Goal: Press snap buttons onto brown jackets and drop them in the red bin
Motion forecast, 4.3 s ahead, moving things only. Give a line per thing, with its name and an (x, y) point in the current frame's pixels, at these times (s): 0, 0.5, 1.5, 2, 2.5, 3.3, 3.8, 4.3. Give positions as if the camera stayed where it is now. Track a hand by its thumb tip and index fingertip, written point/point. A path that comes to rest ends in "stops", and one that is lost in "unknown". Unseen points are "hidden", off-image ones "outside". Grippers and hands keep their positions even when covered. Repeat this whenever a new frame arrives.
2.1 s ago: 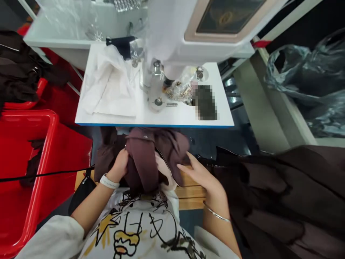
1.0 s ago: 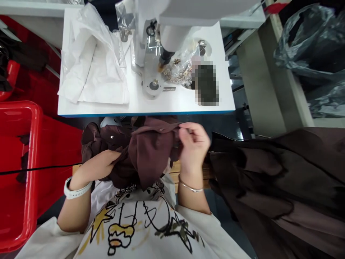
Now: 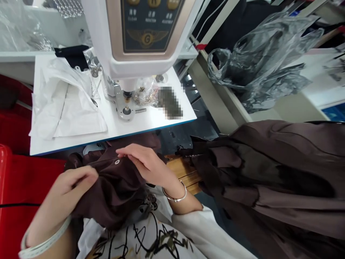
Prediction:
brown jacket: (113, 183) (120, 175) (121, 155) (118, 142) (117, 142) (117, 144) (117, 146) (118, 153)
left hand: (98, 171)/(96, 181) (136, 172)/(130, 184) (127, 127)/(124, 135) (125, 110)/(128, 108) (125, 105)/(129, 105) (126, 106)/(128, 104) (125, 106)/(127, 104) (125, 105)/(125, 109)
right hand: (132, 155)/(118, 153) (133, 115)/(128, 103) (134, 125)/(139, 131) (131, 110)/(135, 115) (129, 108)/(128, 109) (128, 108)/(127, 108) (130, 108)/(130, 110) (130, 107)/(131, 110)

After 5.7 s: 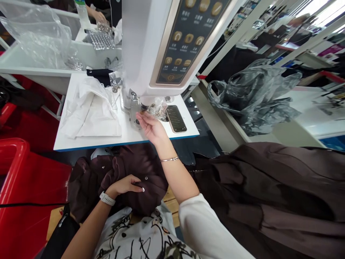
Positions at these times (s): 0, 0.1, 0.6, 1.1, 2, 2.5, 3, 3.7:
brown jacket: (123, 176) (122, 177) (124, 172) (123, 171) (123, 173) (123, 172) (124, 178) (121, 190)
left hand: (144, 191)/(142, 193) (144, 191)/(142, 192) (144, 183)/(143, 185) (143, 181)/(142, 182) (143, 183)/(142, 184) (144, 184)/(142, 186) (124, 171)/(124, 165) (110, 191)/(108, 198)
right hand: (143, 119)/(142, 113) (142, 124)/(142, 112) (150, 117)/(145, 110) unknown

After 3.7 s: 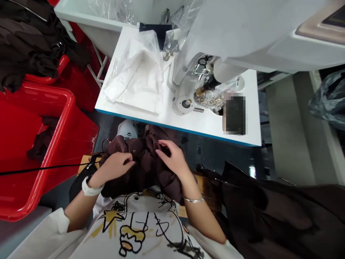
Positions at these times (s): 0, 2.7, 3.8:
brown jacket: (143, 164) (147, 174) (157, 163)
left hand: (134, 160)/(130, 165) (153, 132)/(156, 141) (159, 134)/(160, 129)

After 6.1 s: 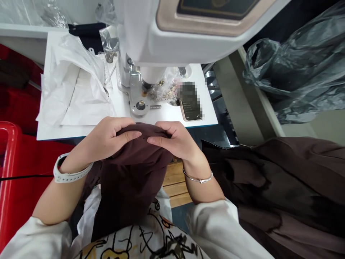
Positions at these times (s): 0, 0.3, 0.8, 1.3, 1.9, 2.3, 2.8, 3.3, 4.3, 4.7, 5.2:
brown jacket: (132, 173) (130, 164) (131, 151) (130, 152) (130, 153) (130, 154) (131, 153) (131, 159) (122, 170) (120, 169) (119, 169)
left hand: (140, 133)/(135, 137) (140, 114)/(139, 118) (140, 97)/(141, 101) (140, 96)/(142, 98) (140, 96)/(142, 98) (140, 99)/(140, 102) (138, 98)/(136, 102) (136, 100)/(132, 108) (144, 179)/(141, 177) stops
right hand: (147, 138)/(161, 141) (145, 119)/(146, 121) (143, 102)/(142, 102) (144, 101)/(143, 101) (145, 101)/(144, 101) (144, 103)/(141, 103) (146, 105)/(145, 107) (146, 109)/(149, 113) (161, 109)/(165, 107) (160, 107)/(164, 105) (146, 103)/(149, 101)

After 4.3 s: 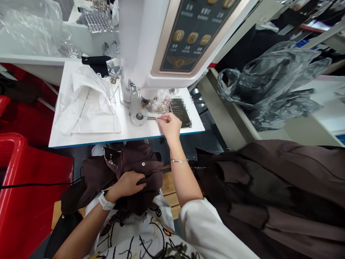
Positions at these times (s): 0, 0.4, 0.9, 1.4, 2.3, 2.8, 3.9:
brown jacket: (124, 176) (122, 175) (121, 175) (120, 175) (129, 168) (125, 164) (127, 172)
right hand: (157, 119)/(160, 117) (157, 118)/(160, 116) (146, 114)/(148, 112) (140, 111)/(141, 106) (151, 99)/(146, 93) (154, 97)/(152, 94) (154, 121)/(155, 115)

